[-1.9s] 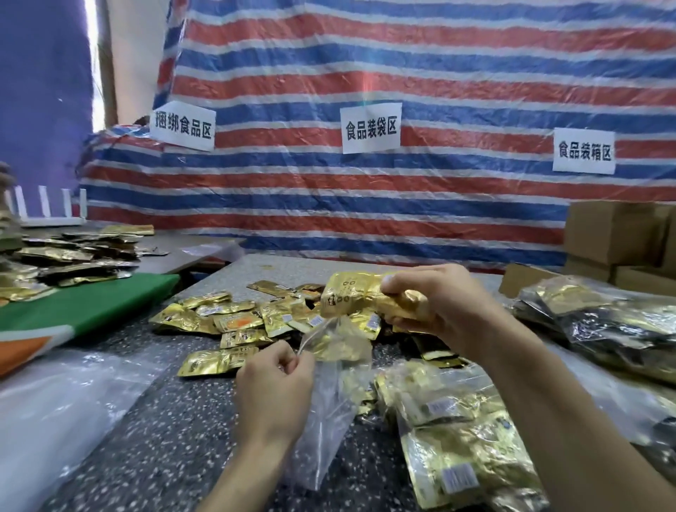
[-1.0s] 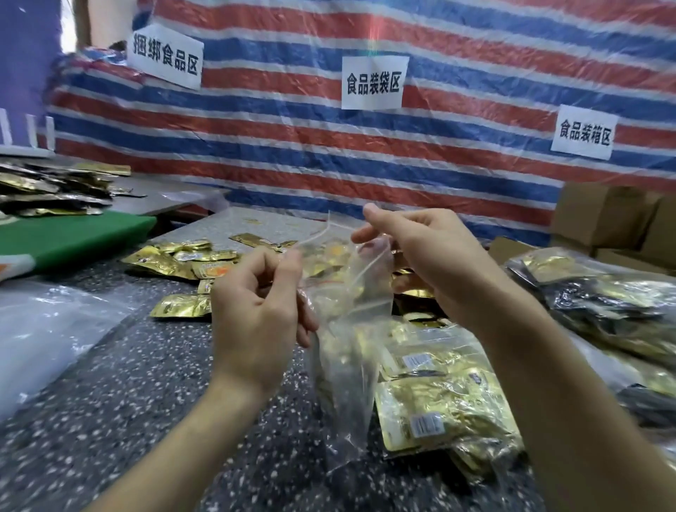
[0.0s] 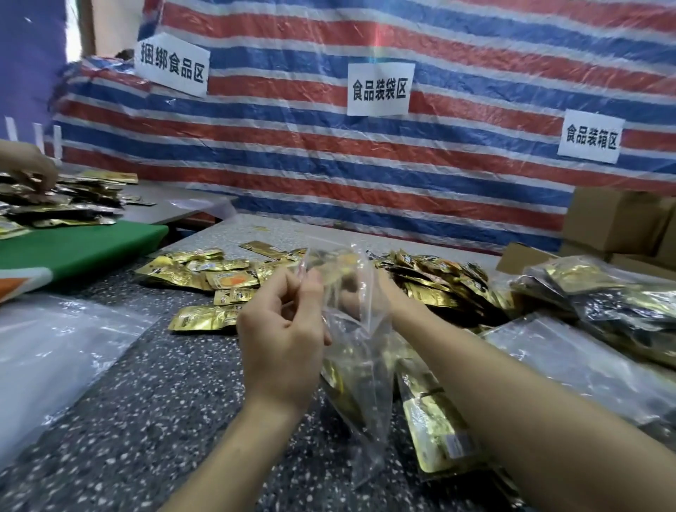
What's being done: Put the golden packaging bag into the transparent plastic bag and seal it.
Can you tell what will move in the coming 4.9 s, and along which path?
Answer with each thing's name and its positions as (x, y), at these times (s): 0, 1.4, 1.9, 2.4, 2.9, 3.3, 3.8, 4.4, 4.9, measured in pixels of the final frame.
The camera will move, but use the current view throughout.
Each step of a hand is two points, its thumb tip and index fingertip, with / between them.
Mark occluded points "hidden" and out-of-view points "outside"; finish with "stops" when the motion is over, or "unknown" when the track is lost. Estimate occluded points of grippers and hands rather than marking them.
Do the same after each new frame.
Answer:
small clear zip bag with red seal: (354, 359) (397, 370) (406, 359) (393, 349) (374, 350) (370, 347) (389, 383) (393, 384) (383, 354)
bunch of gold snack packets: (351, 385) (404, 405) (410, 406) (402, 422) (378, 413) (368, 409) (386, 437) (391, 440) (390, 424)
bunch of gold snack packets: (340, 277) (390, 331) (399, 376) (385, 397) (364, 394) (356, 389) (374, 422) (379, 425) (378, 408)
left hand: (311, 269)/(317, 309) (377, 275)/(387, 298) (373, 262)/(396, 288) (325, 259)/(343, 266) (306, 240)/(320, 257) (293, 239)/(306, 255) (379, 277)/(392, 284) (377, 273)/(389, 286) (335, 249)/(350, 271)
right hand: (343, 291)/(348, 289) (369, 286)/(380, 310) (417, 307)/(416, 312) (460, 296)/(459, 293) (459, 275)/(442, 236) (453, 269)/(453, 243) (363, 273)/(362, 273) (370, 290)/(381, 298) (385, 287)/(397, 296)

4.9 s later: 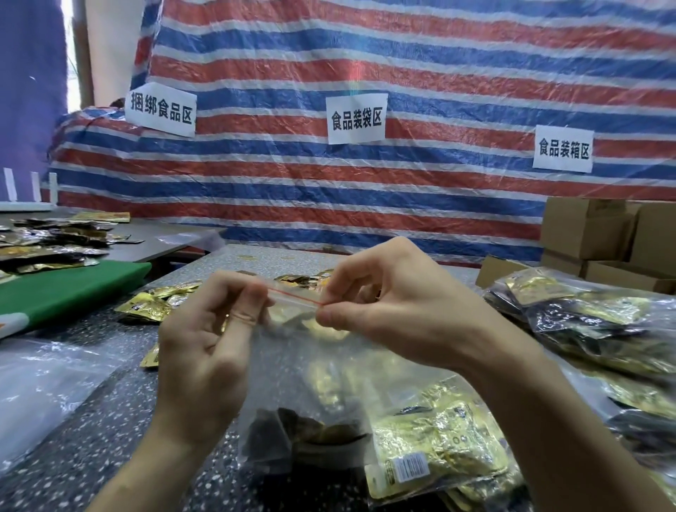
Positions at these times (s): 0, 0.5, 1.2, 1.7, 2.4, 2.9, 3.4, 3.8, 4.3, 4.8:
small clear zip bag with red seal: (308, 380) (298, 376) (322, 378) (304, 409) (309, 388) (299, 377) (218, 359) (363, 377) (396, 399) (379, 387)
bunch of gold snack packets: (312, 449) (305, 443) (309, 449) (305, 464) (306, 454) (292, 446) (100, 412) (346, 397) (374, 422) (347, 438)
bunch of gold snack packets: (301, 433) (296, 427) (302, 435) (295, 449) (298, 437) (289, 428) (89, 399) (346, 380) (378, 391) (371, 386)
left hand: (262, 283)/(277, 302) (240, 277)/(255, 297) (270, 295)/(284, 312) (295, 309)/(305, 327) (260, 292)/(272, 310) (229, 277)/(245, 294) (195, 261)/(213, 270) (407, 279)/(430, 292) (519, 425)/(524, 424) (455, 490)/(475, 453)
right hand: (313, 314)/(322, 323) (334, 320)/(341, 321) (358, 303)/(356, 311) (297, 325)/(290, 335) (306, 310)/(306, 322) (357, 313)/(362, 325) (474, 274)/(475, 269) (453, 268)/(453, 285) (423, 273)/(423, 291) (374, 350)/(384, 362)

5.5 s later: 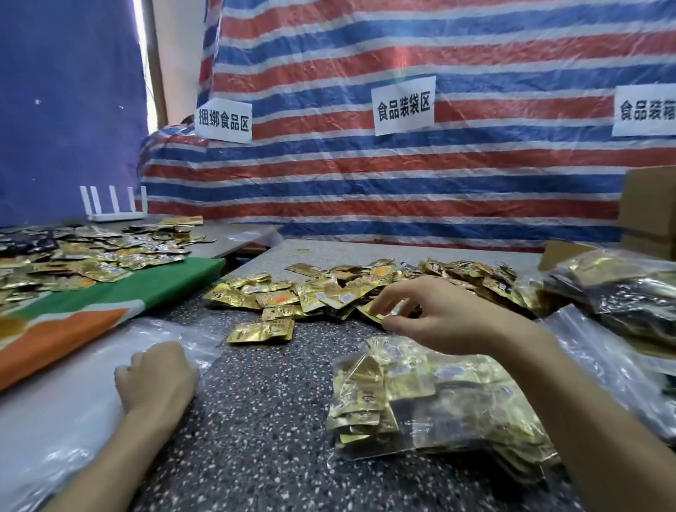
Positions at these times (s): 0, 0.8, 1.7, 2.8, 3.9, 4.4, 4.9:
clear zip bag with white seal: (148, 354) (392, 282) (373, 371) (373, 341) (376, 361) (364, 356) (376, 352)
stack of gold snack packets: hidden hidden hidden (461, 279) (404, 264) (361, 367) (352, 396)
left hand: (182, 368)/(177, 375) (392, 284)/(406, 287) (392, 323)/(378, 345) (361, 307)/(348, 341) (356, 307)/(362, 341) (337, 290)/(355, 321) (348, 295)/(357, 329)
right hand: (377, 318)/(365, 314) (402, 227)/(400, 289) (381, 337)/(418, 339) (454, 305)/(450, 289) (415, 234)/(410, 239) (389, 316)/(390, 297) (401, 262)/(398, 269)

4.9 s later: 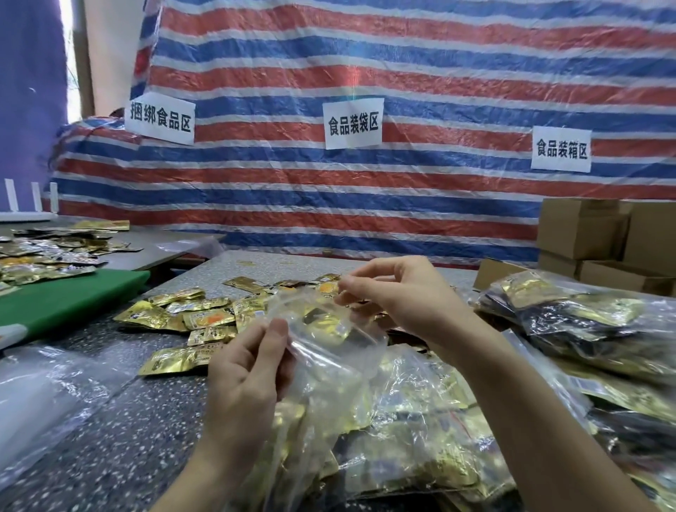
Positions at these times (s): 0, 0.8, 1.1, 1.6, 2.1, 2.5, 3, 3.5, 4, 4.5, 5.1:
clear zip bag with white seal: (312, 391) (332, 373) (331, 372) (326, 383) (311, 395) (310, 413) (292, 416) (282, 411) (290, 411) (300, 411) (366, 410)
stack of gold snack packets: (280, 449) (283, 417) (281, 420) (272, 435) (270, 443) (267, 457) (252, 478) (242, 485) (247, 503) (252, 486) (319, 487)
bunch of gold and black snack packets: hidden (395, 295) (389, 299) (400, 286) (378, 283) (334, 293) (302, 312) (305, 340) (289, 434) (306, 456) (381, 455)
left hand: (281, 324)/(290, 363) (289, 336)/(305, 367) (289, 332)/(303, 367) (291, 321)/(298, 369) (278, 323)/(287, 366) (283, 330)/(285, 365) (273, 322)/(291, 349) (247, 301)/(271, 322) (279, 315)/(287, 340) (257, 293)/(292, 319) (292, 314)/(298, 304)
right hand: (342, 284)/(340, 292) (380, 323)/(363, 320) (376, 301)/(379, 309) (393, 281)/(407, 270) (370, 279)/(368, 281) (341, 302)/(339, 292) (304, 337)/(303, 337) (309, 355)/(314, 353) (307, 367)/(328, 359) (364, 346)/(368, 349) (468, 336)/(434, 315)

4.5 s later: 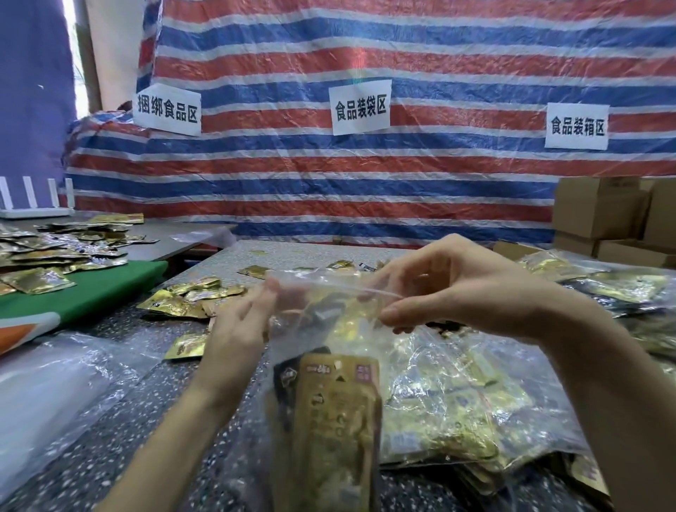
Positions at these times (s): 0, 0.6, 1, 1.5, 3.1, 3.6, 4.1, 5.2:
clear zip bag with white seal: (325, 385) (393, 382) (402, 375) (397, 375) (373, 391) (369, 393) (442, 401) (506, 290)
stack of gold snack packets: (283, 454) (348, 453) (351, 449) (344, 451) (336, 472) (320, 473) (381, 458) (478, 341)
bunch of gold and black snack packets: (333, 428) (406, 425) (417, 412) (413, 420) (401, 428) (389, 432) (447, 447) (493, 311)
left hand: (278, 275)/(312, 300) (317, 291)/(320, 284) (314, 286)/(313, 279) (311, 285)/(321, 292) (302, 283)/(320, 302) unknown
right hand: (386, 323)/(389, 326) (489, 311)/(453, 293) (493, 285)/(468, 265) (474, 299)/(461, 296) (369, 302)/(371, 310) (428, 304)/(428, 310) (491, 318)/(532, 330) (537, 271)/(532, 275)

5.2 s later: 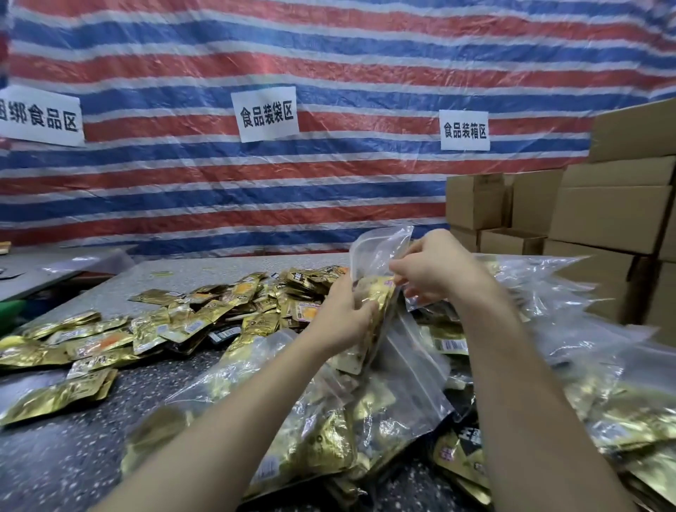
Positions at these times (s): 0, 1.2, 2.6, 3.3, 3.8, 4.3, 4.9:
clear zip bag with white seal: (375, 290) (341, 251) stops
bunch of gold and black snack packets: (370, 311) (338, 298) hidden hidden hidden hidden hidden
large clear zip bag: hidden outside (238, 446) (281, 389) (287, 384) (231, 391) (238, 386)
gold snack packets with orange print: hidden hidden hidden (153, 321) (188, 320) (170, 275) (210, 282)
left hand: (376, 301)/(370, 282) outside (205, 360)/(262, 394) (131, 316)/(147, 385) (211, 341)/(197, 313) (152, 279)/(168, 288) (188, 249)/(187, 270)
right hand: (397, 269)/(397, 273) (282, 335)/(302, 334) (187, 406)/(220, 400) (297, 327)/(293, 307) (266, 364)/(262, 354) (238, 364)/(272, 346) (255, 348)/(311, 290)

